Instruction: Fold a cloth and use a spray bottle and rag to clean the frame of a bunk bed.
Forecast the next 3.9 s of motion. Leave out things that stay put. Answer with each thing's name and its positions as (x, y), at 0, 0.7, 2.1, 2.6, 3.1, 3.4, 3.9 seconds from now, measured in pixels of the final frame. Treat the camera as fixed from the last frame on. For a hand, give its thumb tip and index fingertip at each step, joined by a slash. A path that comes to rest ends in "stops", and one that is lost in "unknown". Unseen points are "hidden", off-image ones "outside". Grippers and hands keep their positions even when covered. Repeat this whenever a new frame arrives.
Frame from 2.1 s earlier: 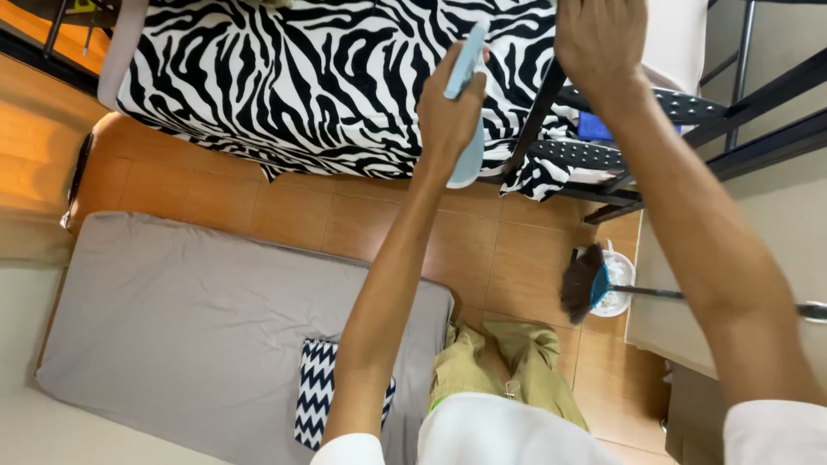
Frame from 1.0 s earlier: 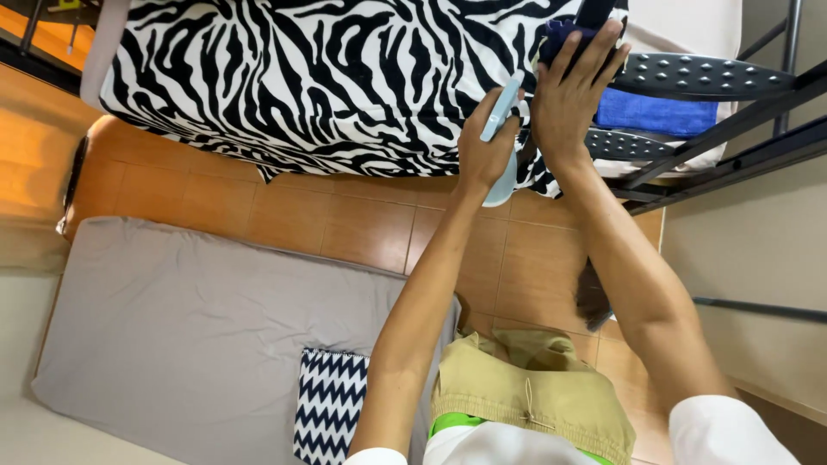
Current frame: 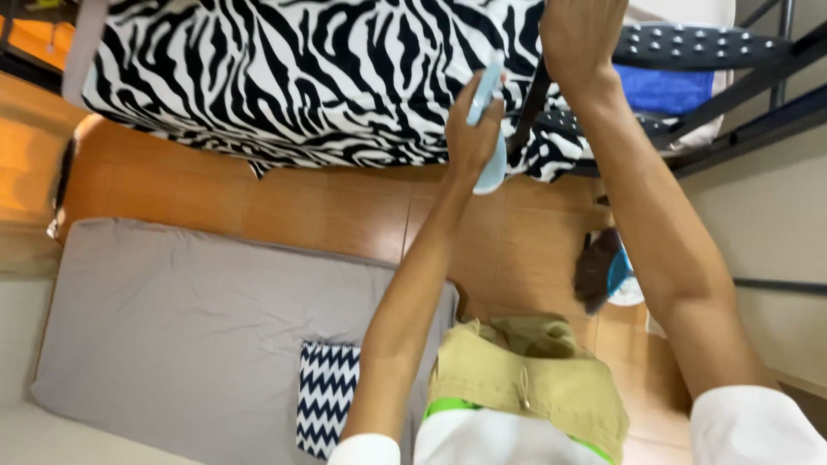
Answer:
light blue spray bottle: (490, 134) (502, 121) (476, 141) (459, 143) (454, 159) stops
dark navy rag: hidden outside hidden (509, 41) (513, 72) (505, 114) (532, 95)
left hand: (499, 108)/(498, 77) (513, 88)/(516, 56) (481, 114)/(477, 91) (463, 119)/(459, 98) (457, 134)/(455, 118) (455, 138)/(455, 123) (455, 133)/(455, 115)

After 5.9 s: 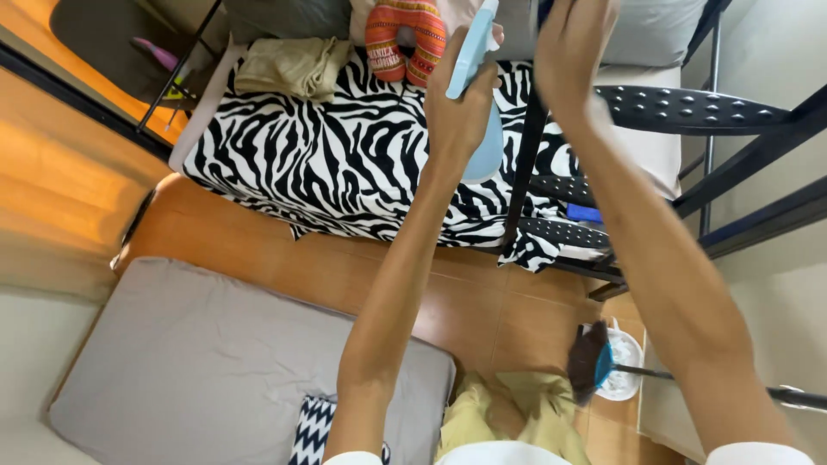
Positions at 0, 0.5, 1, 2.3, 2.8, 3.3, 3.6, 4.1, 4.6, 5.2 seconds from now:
light blue spray bottle: (481, 110) (483, 95) (514, 155) (552, 179) (559, 180) (557, 178) (562, 171) (549, 175) (505, 189) (490, 208)
dark navy rag: (545, 12) (545, 21) hidden hidden (672, 59) (671, 57) (672, 55) (661, 79) (564, 86) (570, 94)
left hand: (488, 68)/(498, 38) (495, 29)/(494, 7) (526, 112)/(525, 77) (585, 124)/(583, 108) (590, 124)/(590, 113) (591, 121)/(591, 115) (592, 117)/(592, 107) (578, 120)/(579, 117) (524, 139)/(527, 129) (507, 162)/(511, 152)
right hand: outside (546, 16)/outside (637, 1)/(635, 7) unknown

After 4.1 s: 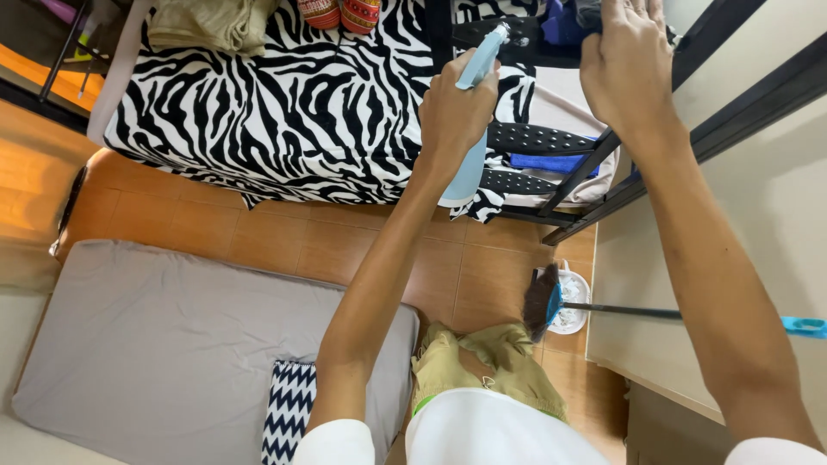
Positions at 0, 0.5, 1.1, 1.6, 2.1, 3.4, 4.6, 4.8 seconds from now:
light blue spray bottle: (470, 132) (428, 149) (414, 171) (428, 167) (425, 166) (426, 135) (394, 140) (406, 143)
dark navy rag: (572, 21) (476, 32) (487, 40) (563, 49) (464, 38) (551, 52) (511, 37) (506, 35)
left hand: (492, 70)/(497, 67) (441, 94)/(447, 82) (425, 120)/(432, 108) (440, 115)/(448, 105) (439, 119)/(448, 108) (435, 86)/(437, 62) (396, 99)/(407, 78) (409, 99)/(419, 85)
right hand: (596, 38)/outside (471, 61)/(484, 5) (490, 45)/(507, 12) (566, 73)/(579, 47) (467, 43)/(488, 29) (548, 67)/(579, 38) unknown

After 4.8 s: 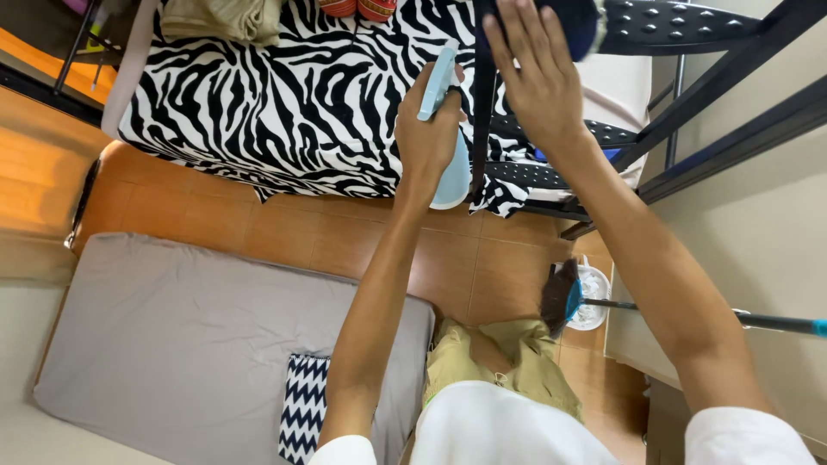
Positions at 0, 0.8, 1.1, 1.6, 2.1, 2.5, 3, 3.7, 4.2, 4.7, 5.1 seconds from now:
light blue spray bottle: (447, 139) (492, 145) (495, 184) (515, 197) (519, 190) (511, 190) (502, 192) (500, 188) (496, 187) (495, 178) (480, 185)
dark navy rag: (558, 23) (613, 33) (666, 30) (649, 38) (635, 107) (627, 109) (614, 111) (608, 101) (604, 96) (612, 88) (543, 115)
left hand: (453, 93)/(463, 77) (497, 114)/(503, 86) (505, 149)/(513, 132) (529, 158)/(529, 156) (530, 151)/(535, 157) (528, 144)/(529, 153) (516, 153)/(522, 163) (512, 145)/(519, 153) (510, 146)/(511, 159) (504, 148)/(513, 139) (481, 158)/(488, 144)
right hand: (518, 55)/(499, 17) (585, 52)/(580, 10) (667, 22)/outside (656, 52)/(655, 27) (650, 112)/(650, 92) (645, 109)/(644, 93) (630, 111)/(630, 98) (623, 99)/(623, 86) (620, 96)/(620, 84) (619, 90)/(621, 78) (502, 131)/(505, 103)

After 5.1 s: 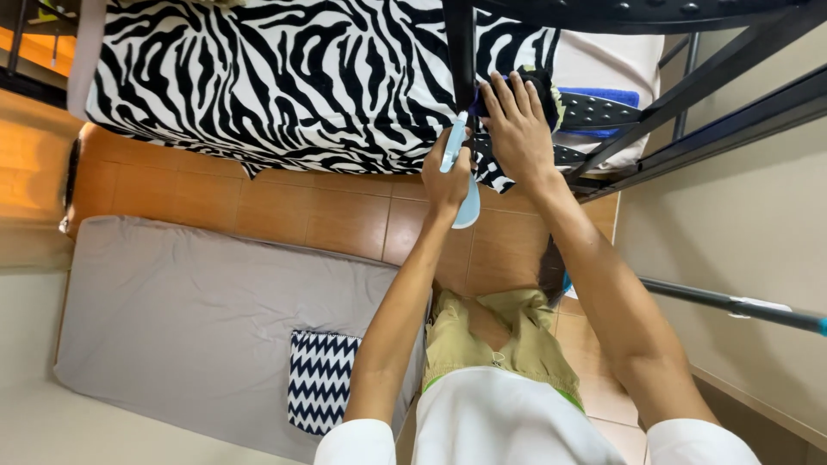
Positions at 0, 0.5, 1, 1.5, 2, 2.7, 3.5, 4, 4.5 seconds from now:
light blue spray bottle: (463, 178) (464, 181) (478, 179) (456, 185) (476, 185) (468, 193) (455, 180) (430, 194) (453, 187)
dark navy rag: (532, 96) (590, 103) (577, 106) (514, 102) (573, 104) (580, 106) (563, 94) (504, 91) (510, 91)
left hand: (463, 149)/(471, 132) (463, 151)/(472, 135) (480, 151)/(487, 133) (460, 153)/(463, 138) (480, 153)/(489, 135) (473, 157)/(479, 140) (458, 149)/(464, 130) (431, 161)/(438, 146) (456, 155)/(460, 137)
right hand: (486, 116)/(489, 82) (552, 91)/(569, 72) (546, 106)/(546, 79) (484, 114)/(497, 74) (566, 96)/(576, 77) (589, 98)/(596, 93) (563, 81)/(570, 85) (483, 101)/(483, 82) (487, 97)/(492, 83)

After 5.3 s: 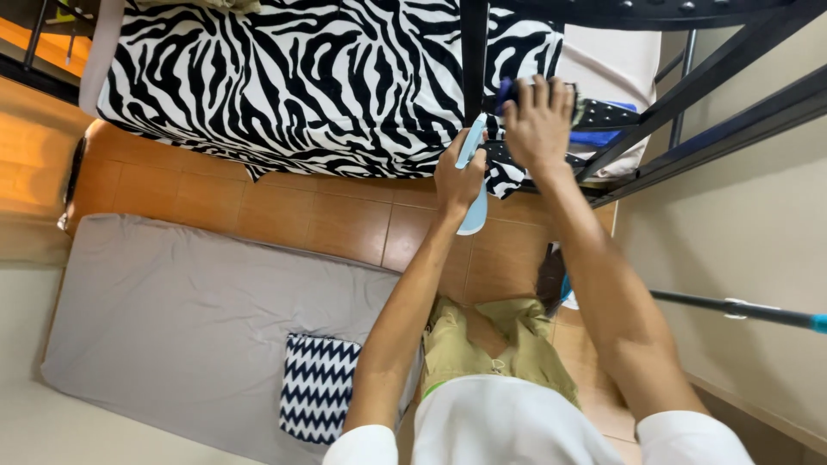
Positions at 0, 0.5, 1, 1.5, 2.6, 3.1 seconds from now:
light blue spray bottle: (473, 183) (478, 175) (466, 164) (464, 168) (463, 183) (444, 191)
dark navy rag: (532, 97) (573, 99) (511, 102) (552, 97) (567, 105) (518, 102)
left hand: (478, 151)/(482, 133) (487, 145)/(493, 129) (476, 132)/(481, 116) (469, 136)/(477, 120) (471, 150)/(477, 138) (459, 150)/(460, 144)
right hand: (506, 103)/(523, 79) (560, 99)/(579, 85) (493, 116)/(496, 84) (544, 91)/(565, 80) (554, 118)/(571, 90) (503, 127)/(503, 94)

